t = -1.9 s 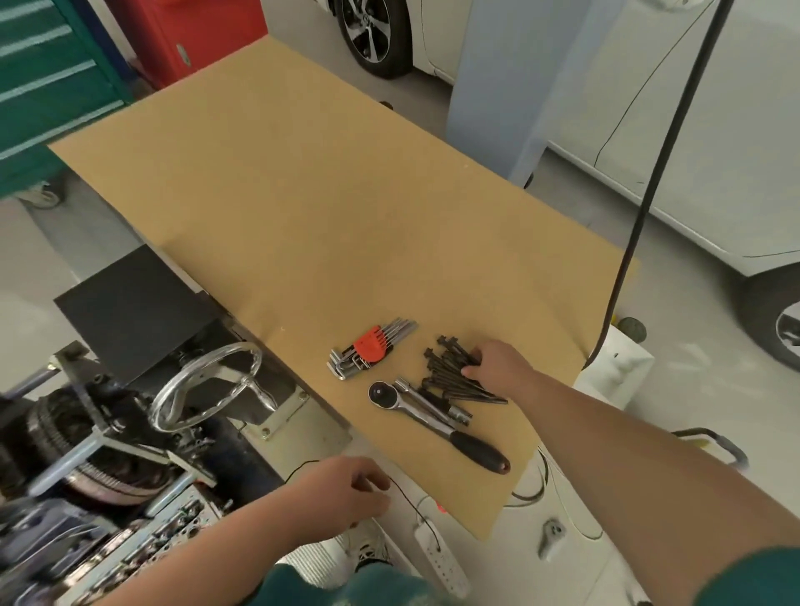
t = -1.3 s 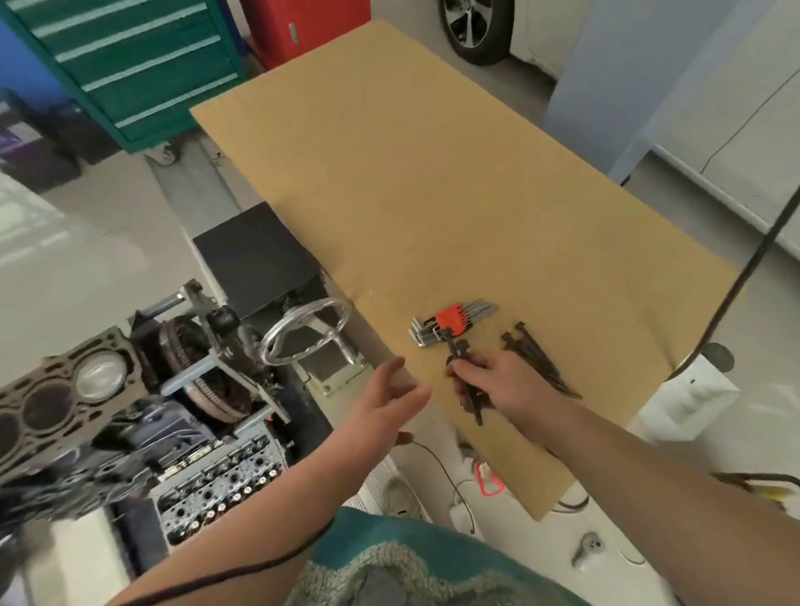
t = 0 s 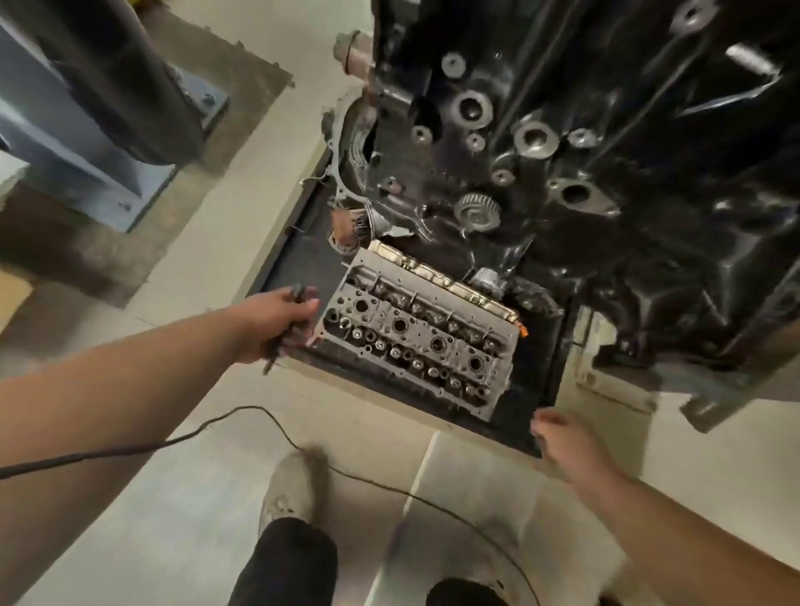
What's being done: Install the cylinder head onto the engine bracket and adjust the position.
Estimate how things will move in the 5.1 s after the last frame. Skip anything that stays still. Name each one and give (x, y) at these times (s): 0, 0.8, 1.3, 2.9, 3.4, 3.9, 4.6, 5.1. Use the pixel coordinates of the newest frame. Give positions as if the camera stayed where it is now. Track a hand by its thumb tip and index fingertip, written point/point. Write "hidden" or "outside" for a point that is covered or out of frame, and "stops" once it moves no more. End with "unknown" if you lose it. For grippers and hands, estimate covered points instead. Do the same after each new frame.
gray metal cylinder head: (419, 332) (417, 338) (415, 336) hidden outside outside outside outside
long dark head bolt: (284, 330) (332, 244) hidden hidden hidden outside outside outside
left hand: (319, 308)/(320, 308) (348, 249)/(344, 268) (353, 262)/(348, 274) unknown
right hand: (529, 431)/(528, 424) (484, 364)/(491, 389) (488, 359)/(487, 391) unknown

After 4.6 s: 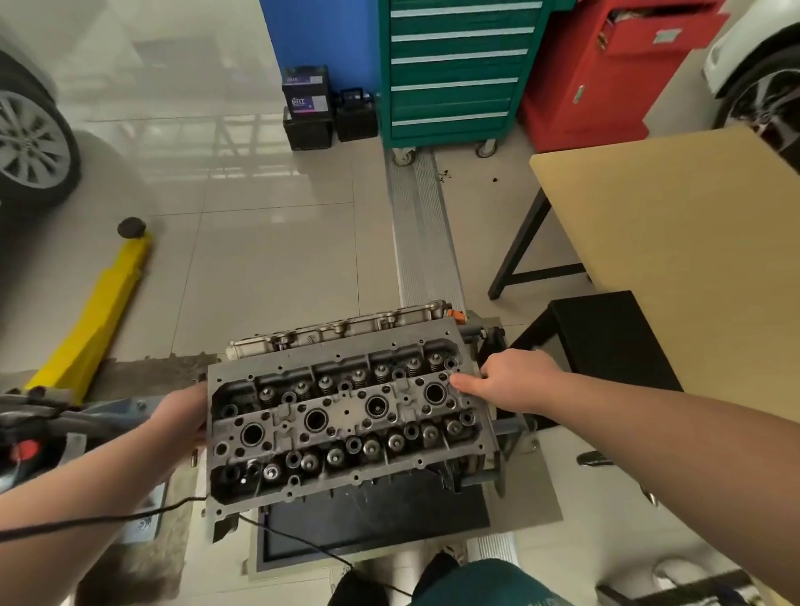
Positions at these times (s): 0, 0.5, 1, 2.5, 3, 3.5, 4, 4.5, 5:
gray metal cylinder head: (345, 410) (353, 399) stops
long dark head bolt: (192, 414) (193, 431) (168, 513) (230, 342) (197, 375) stops
long dark head bolt: hidden hidden hidden (480, 347) (463, 344) (446, 356) (444, 353) hidden hidden
left hand: (227, 397)/(229, 411) (221, 383)/(217, 412) (200, 495)/(215, 483) (255, 339)/(245, 326) (193, 355)/(194, 346) (200, 360)/(185, 342) (212, 376)/(212, 358) (213, 374)/(216, 355) (206, 374)/(210, 358)
right hand: (444, 381)/(490, 401) (448, 376)/(490, 402) (450, 374)/(479, 401) (488, 333)/(484, 315) (462, 353)/(456, 335) (455, 357)/(453, 341) (448, 354)/(451, 344) stops

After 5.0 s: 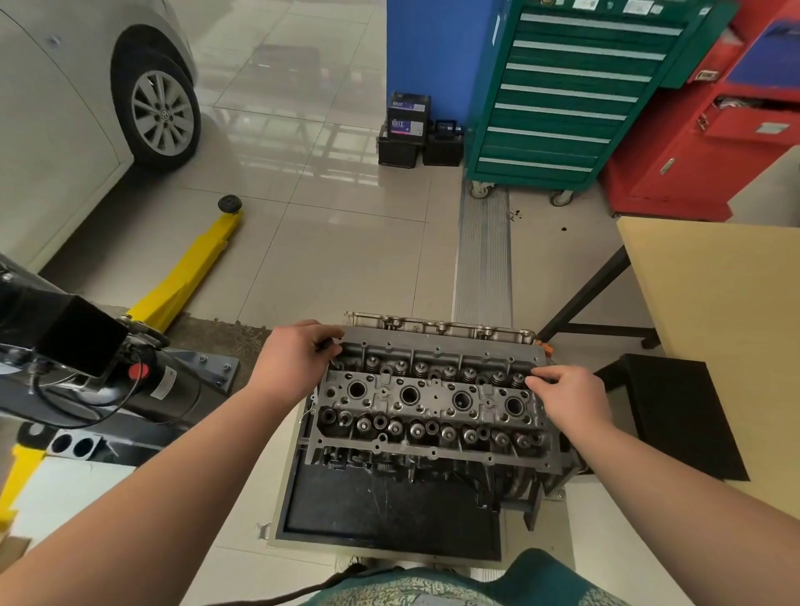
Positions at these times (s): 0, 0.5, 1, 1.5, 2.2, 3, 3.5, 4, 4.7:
gray metal cylinder head: (436, 396) (436, 396) (444, 397) (443, 397) (413, 392) (394, 389) stops
left hand: (333, 343)/(337, 330) (329, 360)/(307, 340) (332, 359)/(325, 352) (335, 346)/(332, 353) (315, 424)/(319, 459) (313, 418)/(320, 451) (319, 416)/(331, 452) (314, 414)/(325, 451) (307, 412)/(310, 449)
right hand: (529, 376)/(533, 369) (529, 379)/(533, 368) (536, 380)/(556, 368) (529, 365)/(561, 359) (339, 372)/(308, 354) (326, 367)/(322, 358) (331, 366)/(330, 354) (337, 388)/(323, 375) (343, 360)/(328, 352)

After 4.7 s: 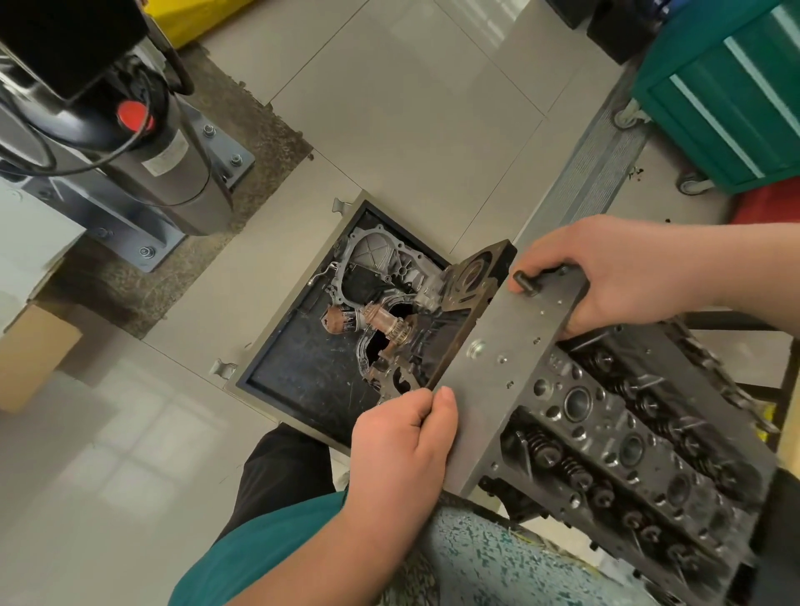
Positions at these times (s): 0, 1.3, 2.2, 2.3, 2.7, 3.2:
gray metal cylinder head: (612, 431) (612, 440) (707, 502) (720, 511) (708, 495) (778, 532)
left hand: (448, 390)/(425, 444) (547, 295)/(531, 303) outside/(786, 367) outside/(755, 395) (768, 447)/(714, 419) (758, 439)/(760, 442)
right hand: (545, 342)/(513, 304) (761, 505)/(748, 489) (764, 512)/(716, 543) (764, 516)/(722, 552) (771, 506)/(723, 537) (786, 517)/(776, 570)

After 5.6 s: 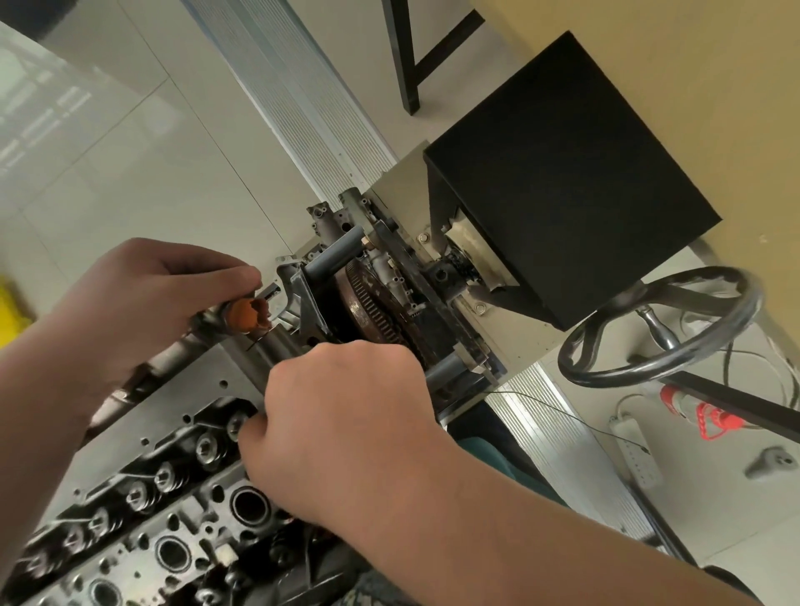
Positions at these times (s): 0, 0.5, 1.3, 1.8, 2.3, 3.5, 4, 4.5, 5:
gray metal cylinder head: (188, 512) (195, 517) (182, 506) (177, 515) (206, 496) (184, 522) (163, 536) (153, 543) (175, 522)
left hand: (256, 261)/(254, 261) (278, 274)/(282, 273) (278, 258)/(277, 263) (275, 254)/(275, 266) (286, 255)/(286, 260) outside/(54, 533) outside/(87, 555) outside/(76, 557) outside/(82, 554)

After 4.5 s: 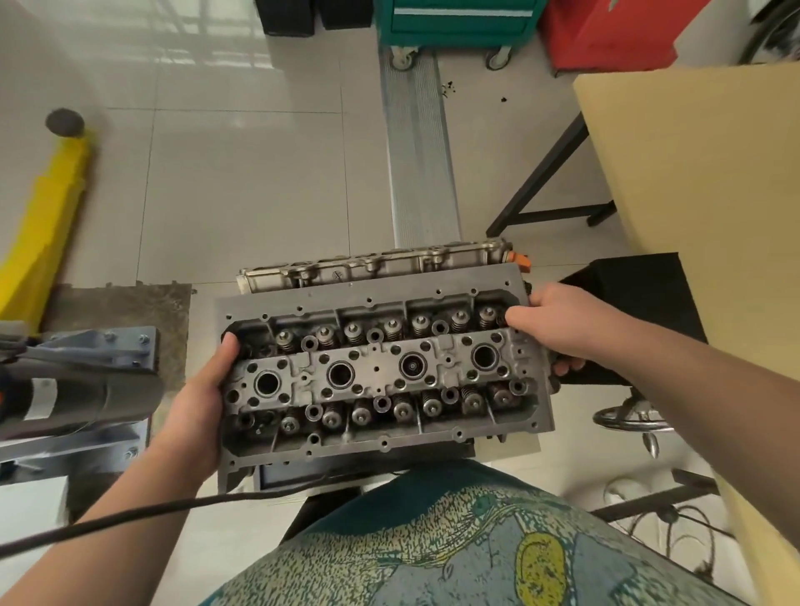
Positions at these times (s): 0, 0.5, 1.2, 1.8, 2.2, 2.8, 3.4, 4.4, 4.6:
left hand: (245, 338)/(277, 357) (248, 335)/(268, 360) (253, 335)/(269, 361) (255, 336)/(277, 362) (250, 350)/(269, 361) (243, 347)/(264, 362) (243, 347)/(265, 371) (240, 349)/(259, 351) (238, 342)/(256, 339)
right hand: (505, 311)/(517, 332) (504, 313)/(513, 334) (500, 317)/(520, 324) (502, 313)/(505, 317) (502, 315)/(501, 316) (503, 311)/(521, 303) (519, 315)/(521, 347) (505, 312)/(504, 307) (509, 317)/(505, 308)

